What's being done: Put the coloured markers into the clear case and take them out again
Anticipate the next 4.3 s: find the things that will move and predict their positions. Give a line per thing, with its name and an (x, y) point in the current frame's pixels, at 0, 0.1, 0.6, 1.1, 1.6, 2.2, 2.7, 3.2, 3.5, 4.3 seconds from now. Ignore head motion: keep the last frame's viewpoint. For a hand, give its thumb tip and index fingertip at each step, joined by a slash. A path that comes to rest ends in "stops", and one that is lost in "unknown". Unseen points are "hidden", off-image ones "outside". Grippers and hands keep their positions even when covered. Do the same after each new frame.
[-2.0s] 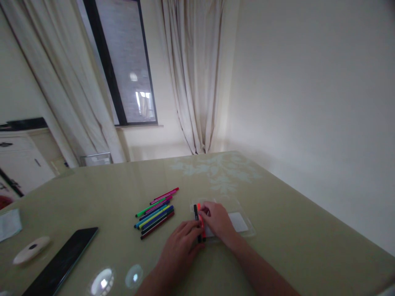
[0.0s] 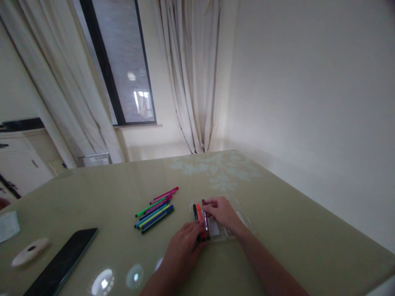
dark green marker: (158, 221) (158, 221) (158, 221) (169, 220) (199, 208) (207, 219) (207, 220) (199, 221) stops
dark blue marker: (157, 218) (157, 218) (157, 218) (157, 218) (157, 218) (157, 218) (157, 218) (159, 218) (180, 219) (203, 210)
left hand: (203, 243)/(209, 232) (202, 242)/(208, 229) (204, 239)/(211, 232) (169, 219)/(170, 220) (193, 219)/(197, 219) (200, 244)/(209, 229) (202, 241)/(213, 234) (157, 216)/(158, 213) (179, 215)/(180, 219) (203, 235)/(201, 215)
right hand: (205, 207)/(203, 207) (203, 209)/(202, 207) (205, 212)/(203, 214) (202, 207)/(202, 209) (200, 198)/(200, 204) (205, 206)/(204, 203) (207, 211)/(206, 214) (207, 205)/(206, 206) (199, 208)/(198, 208) (205, 196)/(201, 197)

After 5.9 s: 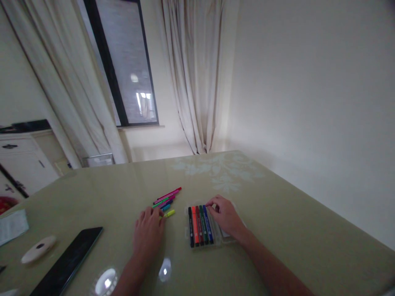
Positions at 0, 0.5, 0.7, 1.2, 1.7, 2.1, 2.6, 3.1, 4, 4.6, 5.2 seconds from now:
yellow marker: (164, 216) (197, 218) (201, 208) (200, 209) (202, 212) (210, 217) (209, 221) (208, 222) (201, 223) stops
light blue marker: (163, 210) (163, 210) (163, 210) (163, 210) (163, 210) (163, 210) (163, 210) (163, 210) (165, 207) (199, 212) (206, 209)
left hand: (161, 217)/(161, 216) (197, 219)/(198, 219) (201, 222)/(201, 219) (202, 221)/(199, 221) (204, 226)/(202, 223) (207, 246)/(210, 226) (207, 246)/(213, 225) (208, 245)/(216, 229) (164, 209)/(166, 210) (198, 221)/(197, 217) (203, 230)/(201, 218)
right hand: (209, 207)/(206, 208) (198, 207)/(198, 213) (203, 200)/(202, 203) (204, 203)/(201, 198) (205, 202)/(202, 197) (208, 206)/(206, 200) (208, 214)/(205, 213) (210, 214)/(209, 215) (203, 213)/(201, 217) (201, 205)/(198, 207) (210, 195)/(206, 191)

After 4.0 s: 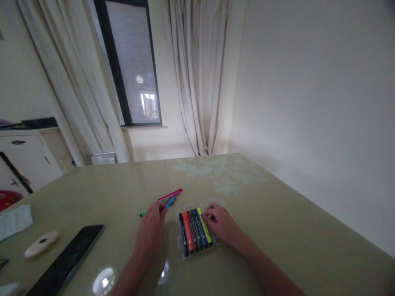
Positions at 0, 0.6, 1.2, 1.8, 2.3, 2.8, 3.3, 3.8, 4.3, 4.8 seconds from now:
light blue marker: (166, 207) (200, 214) (207, 210) (208, 224) stops
purple marker: (160, 209) (160, 209) (160, 209) (160, 209) (160, 209) (159, 212) (197, 215) (202, 214) (213, 222) (211, 222)
left hand: (165, 209)/(167, 210) (199, 223)/(197, 218) (203, 232)/(201, 220) (201, 256)/(217, 234) (211, 251)/(215, 231) (154, 217)/(154, 215) (198, 222)/(198, 221) (199, 231)/(201, 223) (207, 248)/(213, 231) (204, 247)/(215, 232)
right hand: (203, 215)/(201, 219) (202, 206)/(198, 208) (211, 197)/(207, 193) (207, 213)/(204, 209) (209, 216)/(206, 216) (210, 209)/(208, 211) (203, 205)/(201, 205) (204, 205)/(202, 201) (211, 210)/(209, 207) (212, 216)/(209, 209)

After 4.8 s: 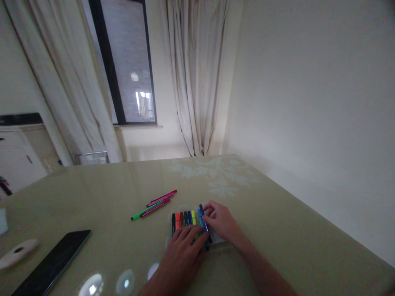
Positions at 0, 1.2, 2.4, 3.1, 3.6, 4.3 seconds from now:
magenta marker: (156, 208) (156, 208) (156, 208) (157, 208) (178, 207) (205, 225)
left hand: (198, 250)/(210, 235) (204, 248)/(213, 238) (202, 248)/(212, 239) (148, 215)/(151, 208) (172, 212)/(174, 216) (199, 252)/(204, 227)
right hand: (206, 218)/(203, 211) (208, 224)/(205, 220) (208, 224)/(204, 222) (206, 219)/(204, 221) (196, 213)/(196, 217) (203, 214)/(202, 215)

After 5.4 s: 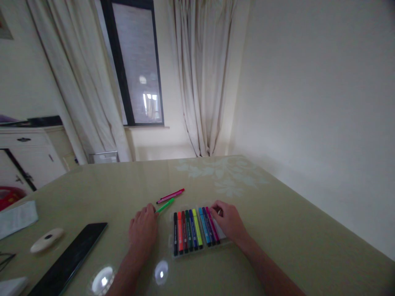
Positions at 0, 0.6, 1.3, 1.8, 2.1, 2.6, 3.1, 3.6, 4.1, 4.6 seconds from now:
bright green marker: (163, 209) (215, 207) (212, 224) stops
pink marker: (169, 198) (169, 198) (169, 198) (169, 198) (168, 206) (211, 205) (216, 224) stops
red marker: (172, 194) (172, 194) (172, 194) (172, 194) (172, 194) (172, 194) (172, 194) (172, 194) (173, 195) (213, 209)
left hand: (154, 212)/(154, 215) (209, 241)/(211, 222) (208, 248)/(215, 231) (163, 208)/(165, 197) (160, 208)/(162, 211) (207, 230)/(208, 217) (212, 247)/(220, 230) (214, 249)/(221, 237) (164, 200)/(165, 199) (212, 224)/(214, 227)
right hand: (210, 208)/(210, 214) (214, 197)/(212, 202) (211, 217)/(210, 217) (213, 216)/(211, 217) (212, 214)/(210, 217) (211, 200)/(207, 200) (211, 216)/(209, 217) (214, 219)/(213, 219) (212, 209)/(212, 213) (215, 198)/(213, 200)

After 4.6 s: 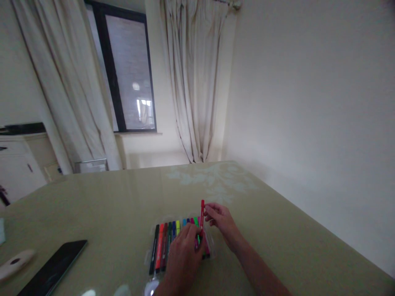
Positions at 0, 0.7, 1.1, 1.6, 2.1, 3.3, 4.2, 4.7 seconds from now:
clear plastic marker case: (181, 241) (181, 241) (181, 241) (183, 241) (186, 237) (183, 223) stops
black marker: (154, 248) (154, 248) (154, 248) (154, 248) (166, 230) hidden hidden hidden
orange marker: (160, 247) (160, 247) (160, 247) (160, 247) (170, 232) hidden hidden hidden
brown marker: (165, 246) (165, 246) (165, 246) (165, 246) (171, 234) hidden hidden hidden
dark green marker: (169, 243) (169, 243) (169, 243) (169, 243) (176, 236) hidden hidden hidden
yellow marker: (178, 231) (178, 231) (178, 231) (178, 231) (174, 241) hidden hidden hidden
light blue marker: (185, 225) (185, 225) (185, 225) (185, 225) (182, 242) hidden hidden hidden
purple marker: (189, 224) (189, 224) (189, 224) (189, 224) (186, 241) hidden hidden hidden
magenta marker: (193, 223) (193, 223) (193, 223) (193, 223) (189, 239) hidden hidden hidden
pink marker: (205, 242) (205, 242) (205, 242) (205, 242) (201, 233) hidden hidden hidden
red marker: (202, 219) (208, 233) (207, 233) (209, 234) (207, 230) hidden hidden hidden
left hand: (201, 235)/(203, 238) (209, 250)/(212, 252) (213, 254)/(213, 253) (164, 223)/(159, 232) (154, 208)/(159, 214) (188, 230)/(189, 212) stops
right hand: (204, 207)/(203, 209) (207, 222)/(204, 218) (208, 223)/(206, 225) (211, 217)/(209, 221) (204, 207)/(203, 214) (192, 237)/(178, 227) (203, 216)/(194, 202) (201, 219)/(189, 206)

